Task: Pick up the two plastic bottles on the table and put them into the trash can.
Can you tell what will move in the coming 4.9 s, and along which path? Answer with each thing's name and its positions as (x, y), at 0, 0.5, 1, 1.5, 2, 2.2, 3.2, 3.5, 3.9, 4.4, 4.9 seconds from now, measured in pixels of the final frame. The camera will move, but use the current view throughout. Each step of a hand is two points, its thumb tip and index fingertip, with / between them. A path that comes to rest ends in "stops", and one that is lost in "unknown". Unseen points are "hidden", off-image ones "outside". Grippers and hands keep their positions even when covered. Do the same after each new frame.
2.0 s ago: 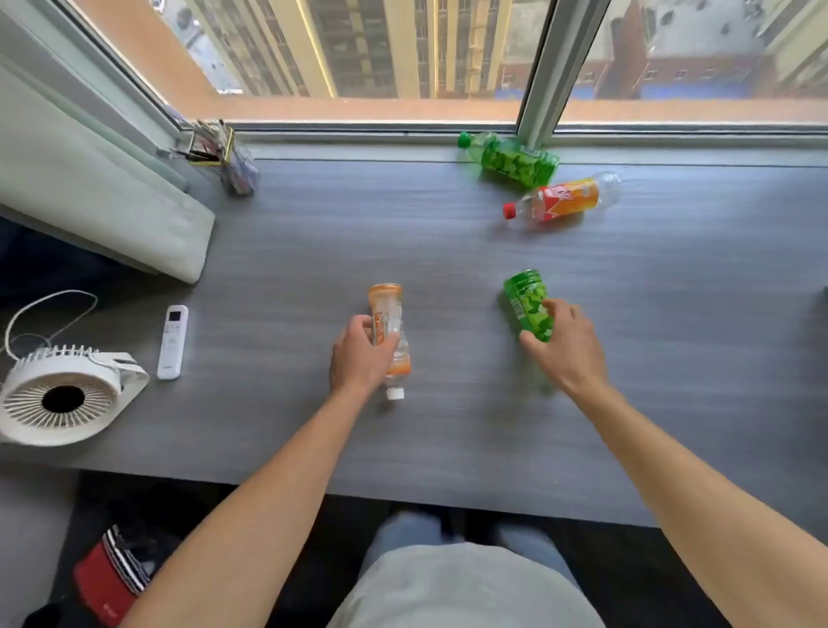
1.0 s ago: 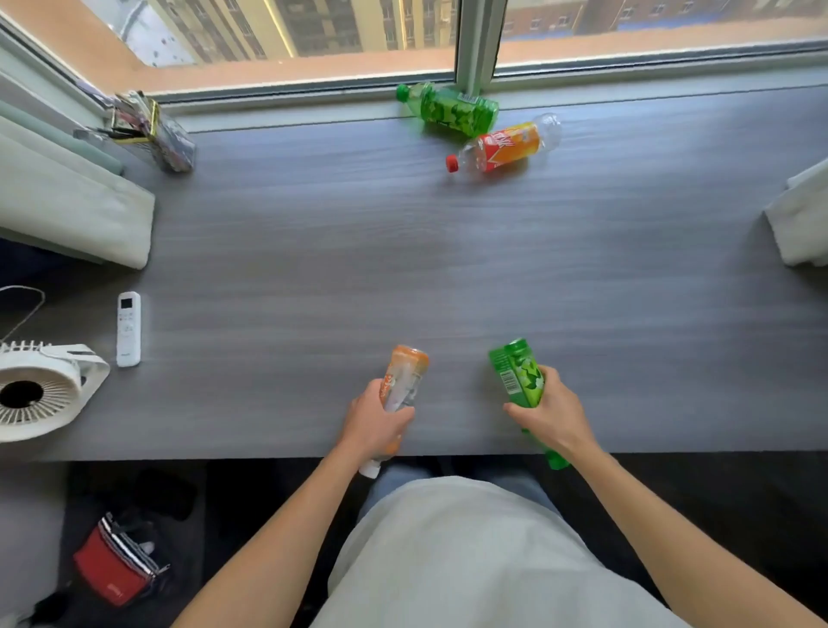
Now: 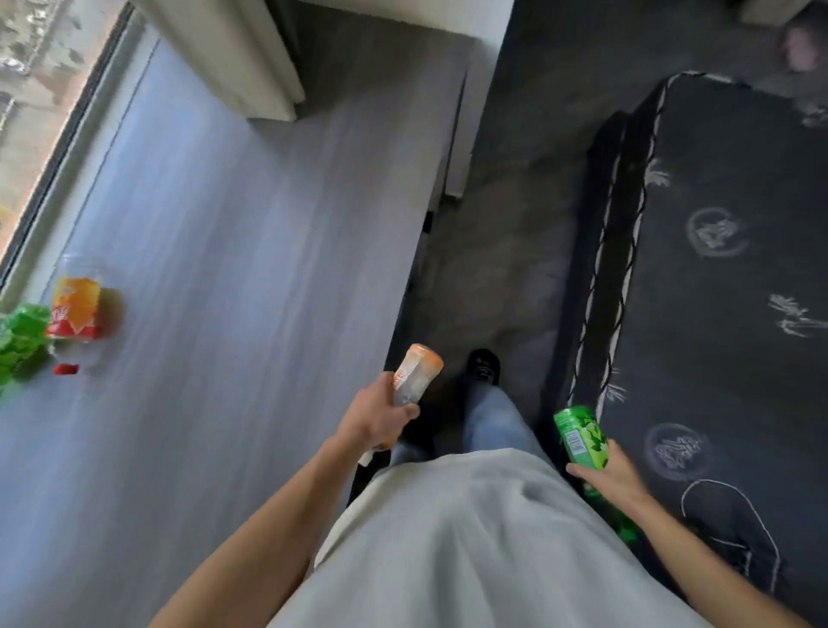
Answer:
orange-label bottle with white cap: (402, 395) (463, 329) (468, 245) (570, 100) (563, 58) (555, 44) outside outside outside outside outside
green plastic bottle: (593, 464) (649, 376) (670, 233) (713, 230) (739, 69) (739, 14) outside outside outside outside outside
left hand: (415, 410)/(401, 389) (476, 341)/(459, 329) (485, 249)/(460, 247) (588, 104)/(566, 100) (580, 62)/(556, 60) (571, 44)/(546, 46) outside outside outside outside outside
right hand: (568, 475)/(590, 458) (630, 387)/(649, 382) (650, 234)/(664, 231) (692, 231)/(702, 232) (725, 63)/(736, 73) (726, 9)/(738, 19) outside outside outside outside outside

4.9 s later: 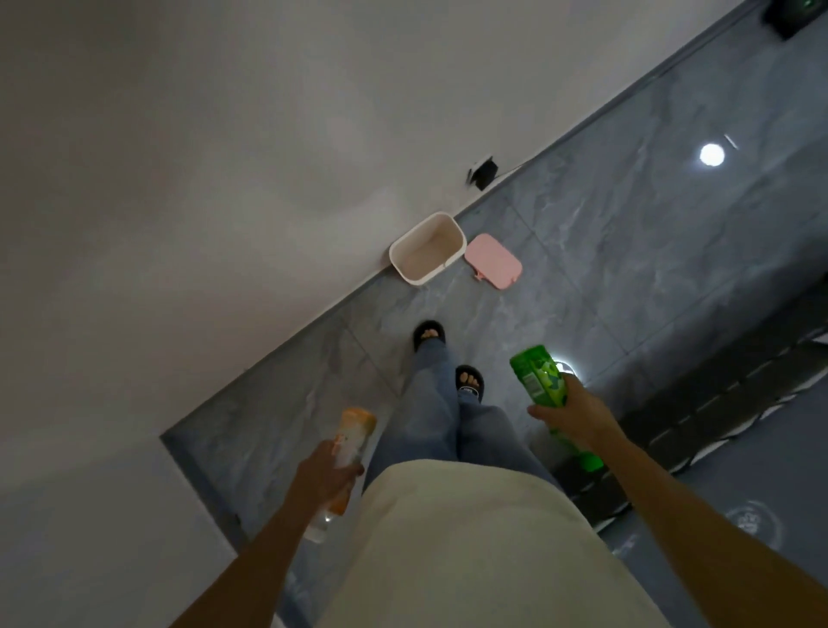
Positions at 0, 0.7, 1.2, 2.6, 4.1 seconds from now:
orange-label bottle with white cap: (343, 464) (377, 308) (399, 265) (419, 241) (435, 248)
green plastic bottle: (551, 398) (512, 316) (446, 244) (437, 239) (437, 239)
left hand: (361, 467)/(336, 449) (394, 311)/(373, 302) (410, 268)/(398, 263) (428, 252)/(417, 240) (422, 273)/(424, 275)
right hand: (529, 409)/(552, 383) (493, 327)/(513, 306) (432, 244)/(443, 245) (439, 250)/(433, 249) (456, 278)/(455, 283)

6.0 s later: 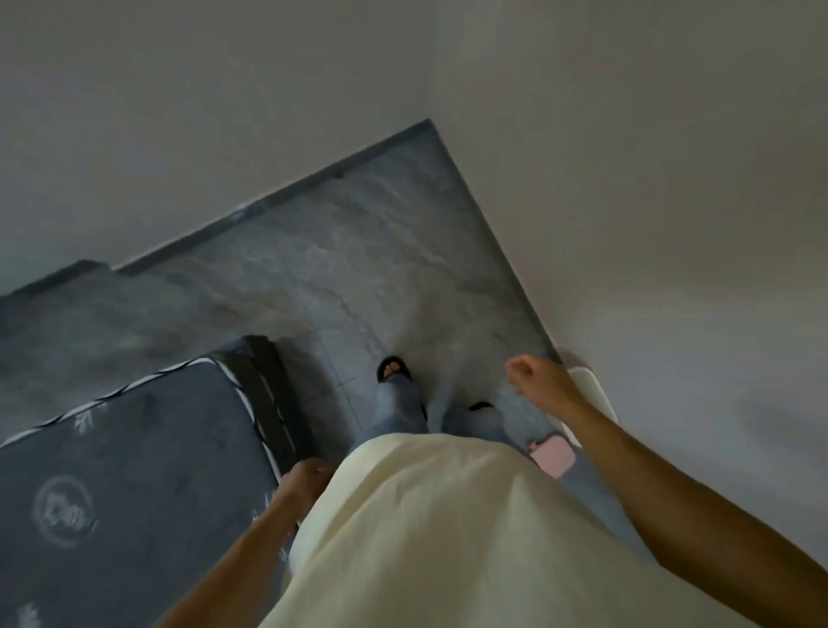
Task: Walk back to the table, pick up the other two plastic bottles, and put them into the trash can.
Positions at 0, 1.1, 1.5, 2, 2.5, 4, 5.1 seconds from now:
left hand: (333, 463)/(334, 466) (240, 353)/(252, 355) (184, 348)/(197, 349) outside/(4, 278) (7, 341)/(28, 339) outside outside
right hand: (510, 369)/(509, 374) (283, 166)/(290, 174) (174, 155)/(185, 161) (114, 127)/(130, 136) outside outside outside

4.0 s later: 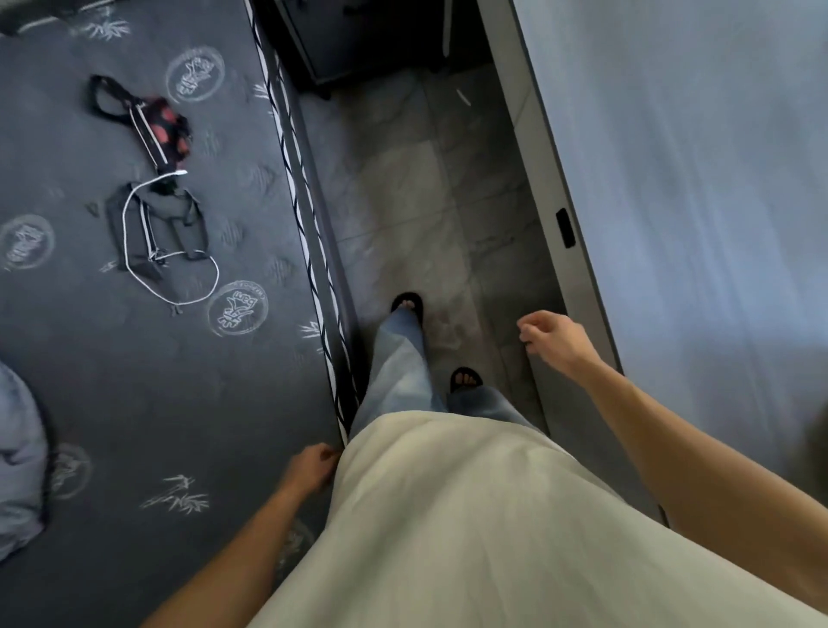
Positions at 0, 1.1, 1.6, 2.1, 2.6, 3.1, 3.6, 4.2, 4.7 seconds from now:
clear bottle with red cap and red-yellow label: hidden outside outside outside outside outside outside (666, 93) (556, 140)
left hand: (338, 456)/(337, 465) (376, 122)/(378, 136) (421, 18)/(420, 30) outside outside outside outside outside outside
right hand: (524, 325)/(517, 326) (551, 165)/(542, 167) (581, 98)/(571, 105) (597, 114)/(593, 118) outside outside outside (670, 56)/(654, 103) (568, 110)/(549, 148)

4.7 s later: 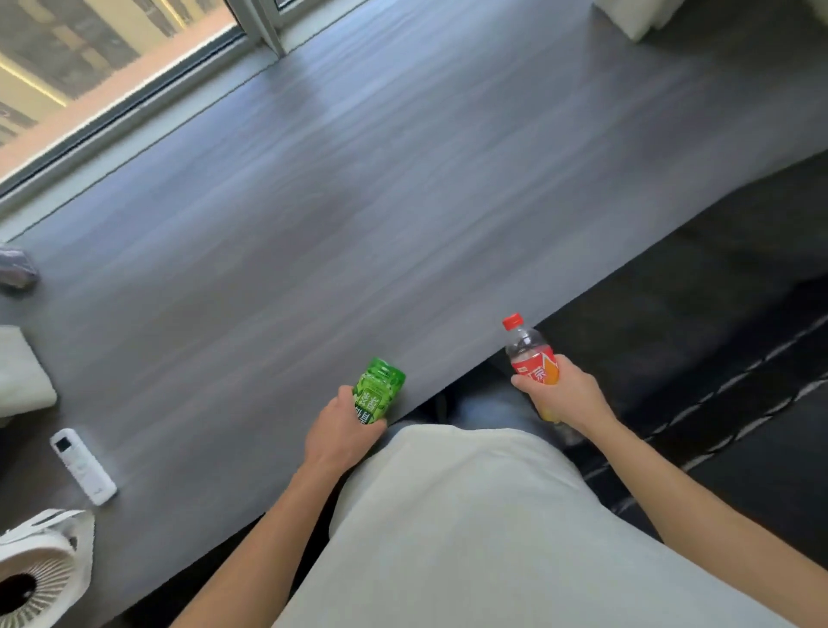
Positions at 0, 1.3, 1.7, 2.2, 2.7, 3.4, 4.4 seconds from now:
green plastic bottle: (367, 404) (614, 317) (770, 261) outside outside outside outside
clear bottle with red cap and red-yellow label: (541, 375) outside outside outside outside outside outside
left hand: (382, 421)/(360, 406) (626, 339)/(609, 312) (789, 281)/(758, 250) outside outside outside outside
right hand: (514, 376)/(538, 376) outside outside outside outside outside outside

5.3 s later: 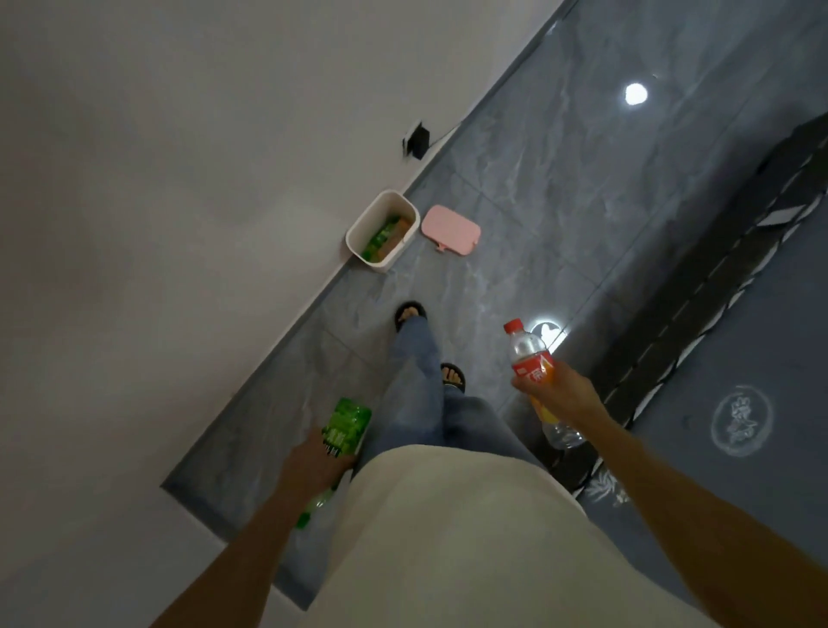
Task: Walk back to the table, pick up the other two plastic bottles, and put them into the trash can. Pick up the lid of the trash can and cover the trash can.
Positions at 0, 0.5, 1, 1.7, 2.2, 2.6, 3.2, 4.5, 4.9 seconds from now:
green plastic bottle: (336, 448) (329, 343) (368, 278) (388, 266) (386, 264) (378, 237) (392, 236) (387, 244) (387, 244)
clear bottle with red cap and red-yellow label: (541, 385) (520, 304) (468, 219) (381, 225) (380, 234) (391, 218) stops
left hand: (358, 463)/(334, 443) (348, 340)/(333, 342) (380, 268)/(361, 267) (390, 260)/(375, 251) (390, 261)/(376, 253) (389, 233)/(372, 226) (403, 236)/(384, 219) (430, 246)/(436, 238) (435, 244)/(439, 241)
right hand: (511, 379)/(539, 372) (485, 310)/(515, 310) (449, 236)/(467, 217) (386, 235)/(368, 219) (382, 236)/(369, 226) (409, 235)/(401, 227) (413, 233)/(406, 230) (456, 253)/(457, 243) (455, 249)/(455, 249)

